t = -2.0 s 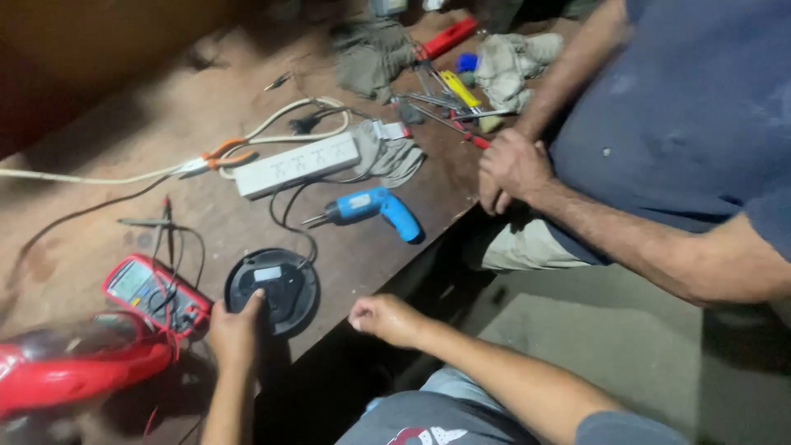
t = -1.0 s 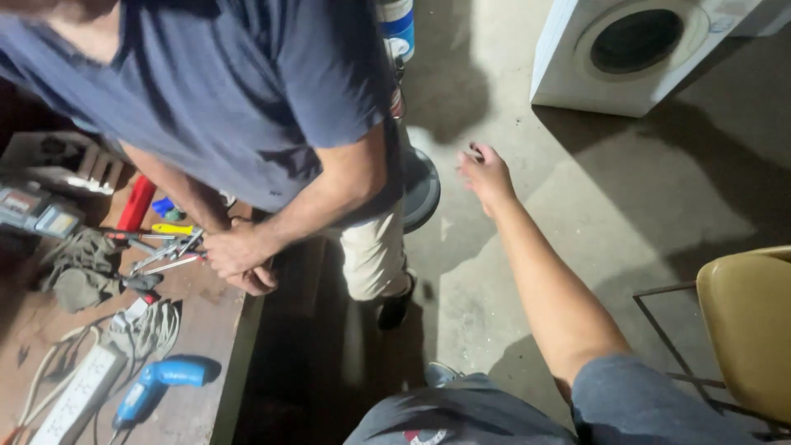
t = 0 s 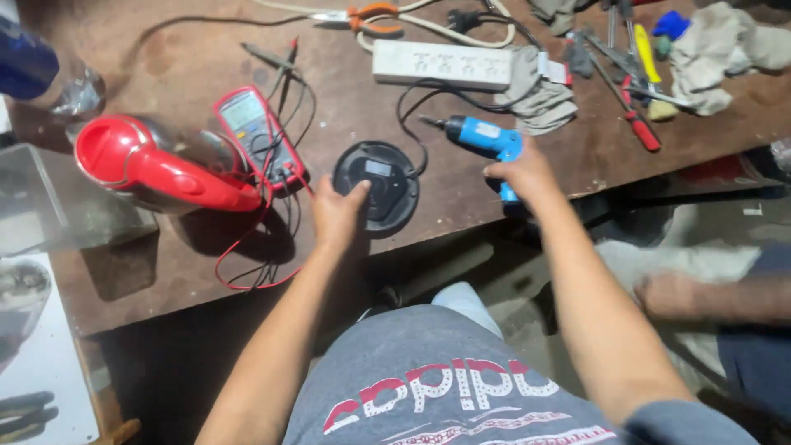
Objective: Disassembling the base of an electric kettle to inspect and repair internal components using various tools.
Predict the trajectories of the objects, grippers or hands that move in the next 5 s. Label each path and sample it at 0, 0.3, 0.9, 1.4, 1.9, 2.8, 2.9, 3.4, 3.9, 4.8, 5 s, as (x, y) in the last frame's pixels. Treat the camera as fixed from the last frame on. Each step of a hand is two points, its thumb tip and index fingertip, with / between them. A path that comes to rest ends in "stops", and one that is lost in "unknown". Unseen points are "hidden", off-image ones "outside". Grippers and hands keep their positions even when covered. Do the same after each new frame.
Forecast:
round black kettle base: (376, 187) (390, 196) (401, 197) (405, 196) (404, 195) (402, 194) (403, 194) (402, 194) (402, 193) (397, 195) (396, 193)
blue electric screwdriver: (492, 140) (504, 203) (482, 216) (454, 200) (455, 197) (450, 205) (450, 205) (452, 207) (458, 208) (552, 145) (537, 137)
left hand: (366, 184)/(345, 185) (380, 194)/(359, 196) (392, 198)/(369, 200) (396, 199)/(371, 199) (396, 199)/(372, 199) (396, 196)/(371, 197) (396, 196)/(372, 197) (394, 195)/(370, 197) (393, 196)/(370, 197) (388, 191)/(368, 190) (389, 190)/(367, 192)
right hand: (481, 170)/(510, 139) (513, 229)/(528, 209) (499, 247)/(523, 210) (467, 235)/(487, 187) (472, 230)/(486, 181) (466, 241)/(482, 188) (466, 242)/(482, 189) (467, 244)/(483, 190) (472, 243)/(487, 190) (559, 162)/(579, 134) (528, 165)/(557, 108)

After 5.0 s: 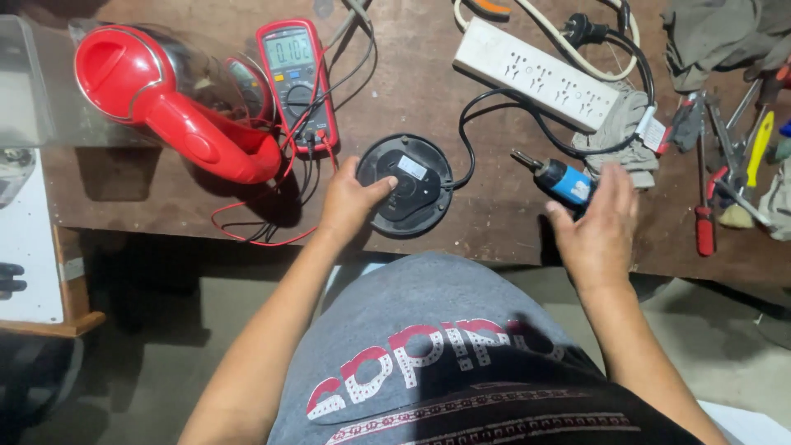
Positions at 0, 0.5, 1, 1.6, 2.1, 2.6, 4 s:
left hand: (399, 181)/(376, 173) (400, 180)/(379, 171) (376, 165)/(378, 171) (376, 165)/(375, 172) (378, 167)/(374, 174) (377, 170)/(377, 173) (399, 184)/(387, 166)
right hand: (550, 209)/(606, 165) (426, 217)/(424, 161) (429, 212)/(425, 161) (384, 226)/(415, 160) (391, 223)/(417, 162) (390, 224)/(408, 157) (448, 221)/(460, 167)

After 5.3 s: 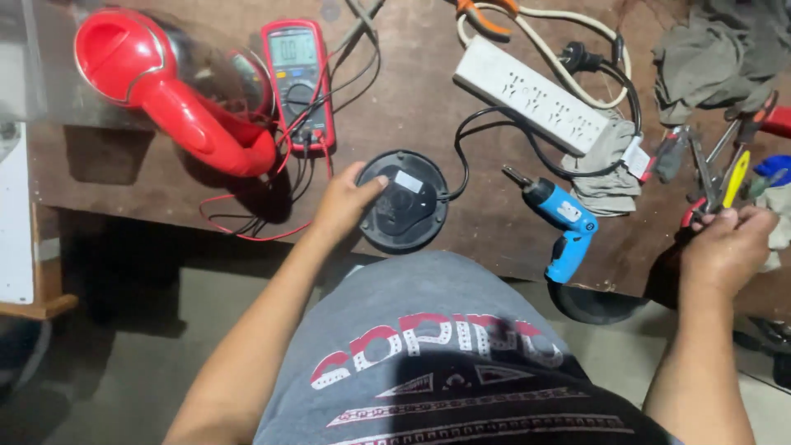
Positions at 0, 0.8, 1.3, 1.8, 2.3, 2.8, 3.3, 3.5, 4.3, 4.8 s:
long red-handled screwdriver: (708, 198) (429, 195) (425, 195) (426, 195) (409, 175) (438, 200) (492, 140) (438, 82) (434, 188) (503, 217)
left hand: (385, 178)/(381, 174) (385, 177)/(388, 181) (385, 175)/(388, 183) (386, 175)/(387, 183) (384, 177)/(389, 182) (382, 182)/(387, 177) (387, 187)/(386, 186) (384, 192)/(386, 184) (394, 190)/(390, 187) (382, 184)/(385, 183)
right hand: (738, 214)/(736, 215) (449, 209)/(418, 187) (447, 208)/(413, 187) (448, 210)/(413, 186) (433, 176)/(414, 178) (446, 204)/(416, 182) (415, 179)/(422, 179) (395, 160)/(409, 155) (420, 195)/(418, 174) (473, 189)/(472, 191)

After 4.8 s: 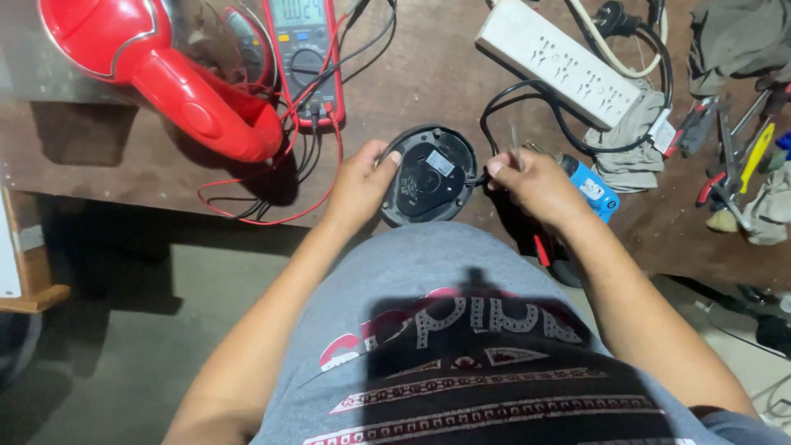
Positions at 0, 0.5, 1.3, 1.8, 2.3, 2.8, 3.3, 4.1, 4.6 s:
round black kettle base: (428, 177) (464, 186) (457, 183) (456, 181) (418, 162) (426, 172) (428, 173) (435, 171) (429, 165)
long red-handled screwdriver: (528, 195) (499, 199) (492, 207) (486, 205) (484, 199) (518, 206) (495, 228) (513, 226) (485, 236)
left hand: (396, 160)/(398, 159) (458, 229)/(456, 198) (453, 239)/(446, 216) (441, 225)/(433, 187) (400, 183)/(402, 177) (403, 190)/(399, 178) (415, 204)/(397, 180) (419, 201)/(403, 179) (417, 198)/(400, 177)
right hand: (494, 165)/(492, 167) (475, 175)/(472, 159) (474, 198)/(461, 189) (473, 194)/(470, 199) (446, 170)/(448, 169) (505, 178)/(485, 187) (485, 233)/(474, 217) (504, 221)/(483, 217) (486, 255)/(478, 230)

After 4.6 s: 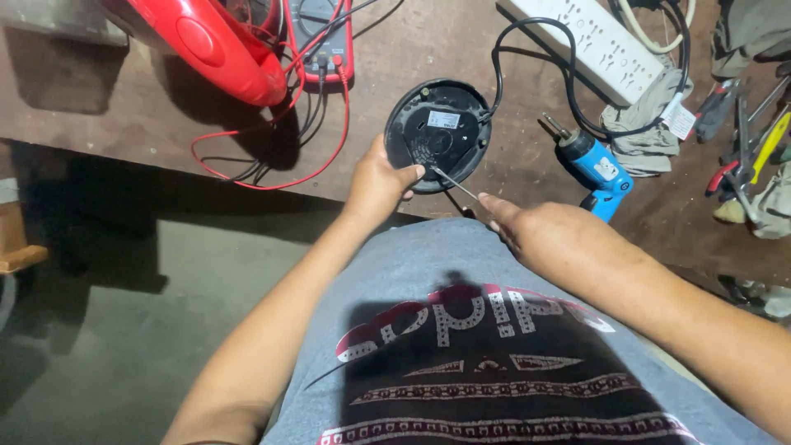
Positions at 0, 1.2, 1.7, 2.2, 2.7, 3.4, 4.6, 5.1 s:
round black kettle base: (438, 135) (439, 141) (441, 139) (447, 139) (446, 139) (480, 181) (453, 146) (427, 125)
long red-handled screwdriver: (494, 209) (507, 164) (529, 190) (503, 149) (504, 144) (530, 143) (519, 151) (484, 151)
left hand: (423, 169)/(406, 147) (414, 170)/(409, 162) (408, 163)/(403, 157) (465, 175)/(459, 107) (480, 152)/(455, 111) (478, 205)/(473, 146) (450, 195)/(462, 119) (405, 171)/(430, 97)
right hand: (496, 228)/(486, 203) (502, 169)/(497, 178) (527, 195)/(513, 191) (485, 152)/(484, 152) (481, 149)/(482, 148) (519, 136)/(485, 116) (489, 181)/(485, 138) (469, 148)/(466, 134)

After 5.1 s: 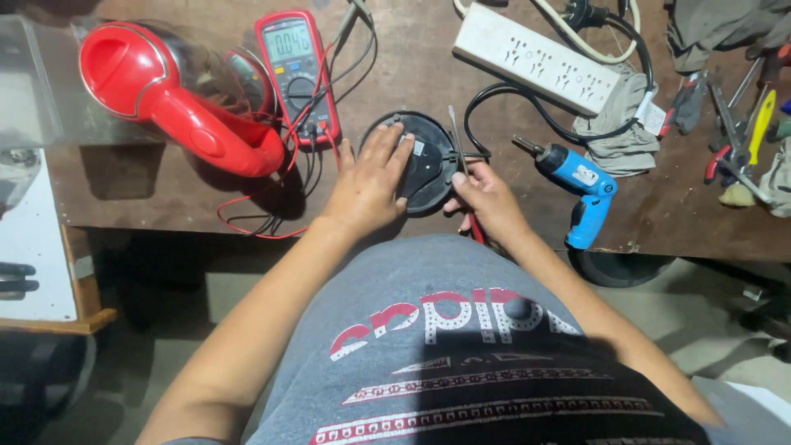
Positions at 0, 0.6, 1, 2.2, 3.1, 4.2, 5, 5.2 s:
round black kettle base: (413, 162) (414, 163) (413, 164) (404, 154) (405, 152) (407, 153) (404, 153) (402, 145)
long red-handled screwdriver: (466, 177) (500, 146) (458, 134) (468, 115) stops
light grey work glove rag: (622, 129) (622, 129) (622, 129) (757, 140) (437, 164) (481, 137) (479, 135) (478, 131)
left hand: (400, 205)/(410, 139) (398, 204)/(421, 143) (400, 206)/(419, 147) (403, 198)/(402, 131) (399, 198)/(403, 131) (403, 195)/(407, 130) (400, 195)/(406, 130) (401, 186)/(403, 122)
right hand: (453, 176)/(451, 164) (491, 165)/(496, 161) (470, 159)/(471, 147) outside (425, 171)/(421, 167) (428, 152)/(442, 156) (429, 168)/(441, 155) (431, 156)/(442, 141)

